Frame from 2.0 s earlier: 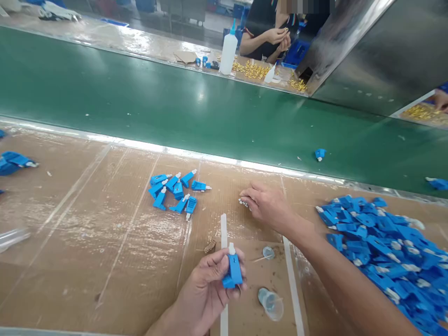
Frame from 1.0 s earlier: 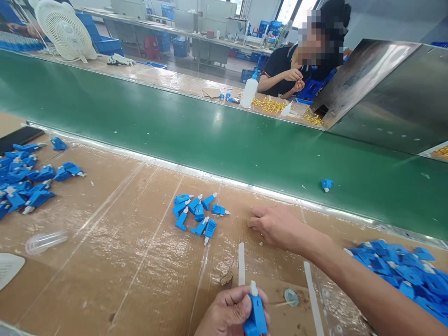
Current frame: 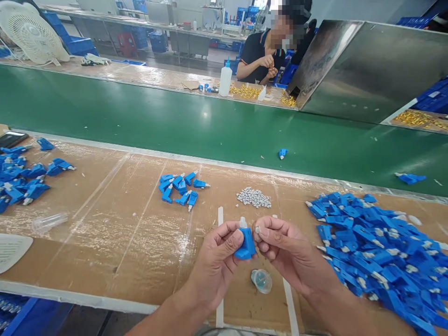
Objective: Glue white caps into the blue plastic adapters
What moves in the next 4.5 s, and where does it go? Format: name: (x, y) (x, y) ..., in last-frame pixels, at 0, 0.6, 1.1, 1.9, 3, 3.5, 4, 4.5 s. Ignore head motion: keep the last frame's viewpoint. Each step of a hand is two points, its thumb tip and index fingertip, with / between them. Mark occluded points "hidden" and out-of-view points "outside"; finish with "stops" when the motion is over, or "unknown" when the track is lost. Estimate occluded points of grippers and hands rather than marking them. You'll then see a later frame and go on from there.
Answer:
blue plastic adapter: (245, 243) (247, 256) (250, 258) (262, 254) (157, 176) stops
blue plastic adapter: (283, 153) (283, 153) (283, 153) (283, 153) (283, 153) (228, 142) (270, 278) (256, 278)
small white cap: (257, 229) (258, 244) (259, 251) hidden hidden hidden hidden hidden
left hand: (245, 231)/(251, 232) (250, 243)/(254, 254) (252, 247)/(257, 256) (273, 244)/(268, 255) (147, 156)/(147, 160) (191, 196)/(195, 187) (246, 234)/(246, 226) (240, 247)/(242, 245)
right hand: (261, 231)/(259, 236) (268, 246)/(262, 253) (274, 258)/(257, 258) (278, 252)/(262, 236) (256, 161)/(251, 155) (229, 156)/(227, 156) (274, 264)/(265, 242) (272, 277)/(269, 280)

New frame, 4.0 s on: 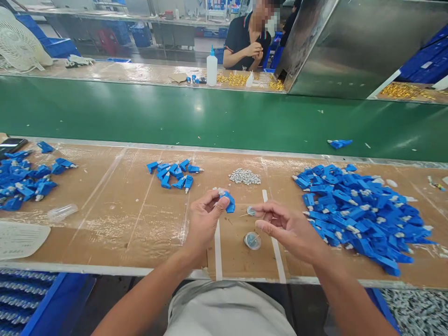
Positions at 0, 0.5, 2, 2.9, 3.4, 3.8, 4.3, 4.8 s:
blue plastic adapter: (227, 202) (230, 219) (246, 231) (239, 231) (225, 214) (216, 211) (221, 209) (232, 213)
thin wooden glue stick: hidden (255, 239) (255, 222) (257, 237) hidden hidden hidden hidden
left hand: (230, 199)/(231, 196) (228, 214)/(231, 214) (246, 220)/(259, 230) (240, 224)/(251, 227) (226, 210)/(236, 214) (218, 210)/(227, 212) (222, 207)/(232, 208) (231, 210)/(240, 212)
right hand: (255, 222)/(249, 208) (257, 236)/(255, 239) (262, 221)/(260, 220) (264, 236)/(260, 236) (248, 185)/(243, 187) (230, 184)/(229, 189) (262, 192)/(257, 198) (262, 202)/(259, 203)

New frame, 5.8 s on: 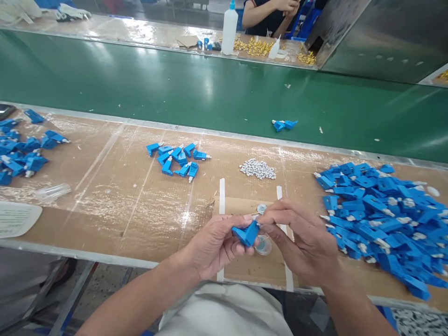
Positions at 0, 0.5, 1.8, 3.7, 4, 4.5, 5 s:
blue plastic adapter: (279, 125) (279, 125) (279, 125) (227, 214) (257, 205) (284, 223) (266, 234)
blue plastic adapter: (290, 124) (290, 124) (290, 124) hidden (434, 167) hidden hidden
left hand: (252, 218)/(256, 230) (254, 221)/(258, 234) (164, 142)/(165, 150) (255, 204)/(249, 213) (263, 201)/(262, 187) (296, 223)/(290, 218) (264, 226)/(275, 220)
right hand: (268, 226)/(261, 227) (275, 232)/(256, 234) (287, 186)/(280, 183) unknown

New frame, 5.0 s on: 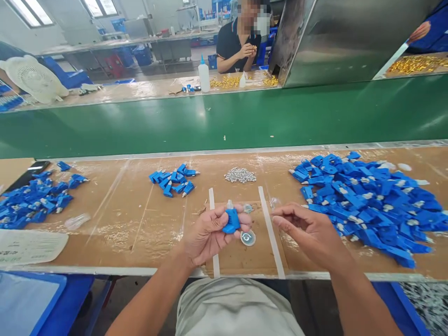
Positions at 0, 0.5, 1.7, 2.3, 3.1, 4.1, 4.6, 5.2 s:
blue plastic adapter: (232, 220) (217, 222) (242, 232) (244, 236) (233, 229) (219, 205) (225, 210) (217, 208)
thin wooden glue stick: hidden hidden (255, 223) (243, 219) (251, 226) hidden hidden hidden
left hand: (227, 214)/(238, 210) (209, 216)/(216, 213) (235, 223)/(245, 223) (236, 223)/(246, 226) (225, 220)/(234, 218) (208, 192)/(215, 196) (209, 205)/(222, 204) (207, 193)/(215, 197)
right hand: (272, 215)/(269, 215) (248, 230)/(246, 225) (266, 217)/(265, 218) (253, 218)/(251, 218) (256, 225)/(254, 226) (224, 175)/(224, 179) unknown

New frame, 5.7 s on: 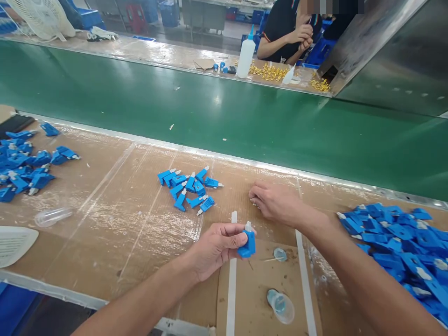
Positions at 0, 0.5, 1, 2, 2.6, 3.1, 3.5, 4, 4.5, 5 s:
blue plastic adapter: (247, 243) (250, 254) (276, 290) (265, 283) (290, 304) hidden hidden hidden hidden hidden
blue plastic adapter: hidden hidden hidden hidden hidden hidden (363, 204) (355, 264) (257, 274) (258, 282)
small white cap: hidden (308, 246) (316, 287) hidden hidden hidden hidden hidden hidden hidden
left hand: (250, 235)/(254, 237) (254, 247)/(259, 242) (280, 283)/(284, 276) (275, 281)/(280, 267) (307, 306)/(321, 318) unknown
right hand: (255, 198)/(254, 203) (308, 246)/(300, 244) (317, 292)/(308, 284) (276, 278)/(274, 279) (298, 297)/(283, 264) (334, 301)/(308, 275) (373, 207)/(356, 197) (368, 274)/(353, 247) (296, 299)/(289, 289) (300, 312)/(293, 316)

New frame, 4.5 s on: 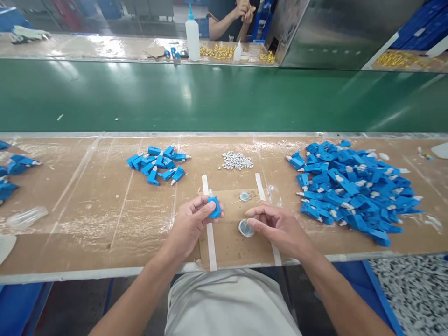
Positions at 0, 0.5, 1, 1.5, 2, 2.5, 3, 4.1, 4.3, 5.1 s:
blue plastic adapter: (214, 207) (214, 211) (240, 223) (239, 224) (239, 228) (230, 229) (209, 220) (215, 212) (219, 215) (224, 228)
thin wooden glue stick: hidden (248, 226) (260, 213) (251, 212) (248, 215) (256, 222) hidden hidden hidden hidden
small white cap: hidden hidden hidden hidden hidden hidden hidden (224, 198) (227, 202) (227, 217)
left hand: (217, 201)/(221, 202) (215, 204)/(221, 209) (239, 213)/(251, 219) (238, 213)/(248, 230) (240, 217)/(256, 226) (230, 220)/(243, 223) (207, 210)/(220, 213) (212, 204)/(222, 200) (217, 204)/(225, 208) (223, 216)/(227, 223)
right hand: (248, 219)/(247, 218) (251, 226)/(249, 232) (276, 208)/(274, 212) (262, 209)/(260, 212) (258, 218)/(256, 220) (263, 219)/(262, 222) (234, 173)/(231, 176) (224, 197)/(227, 204) (229, 201)/(230, 206) (237, 215)/(231, 223)

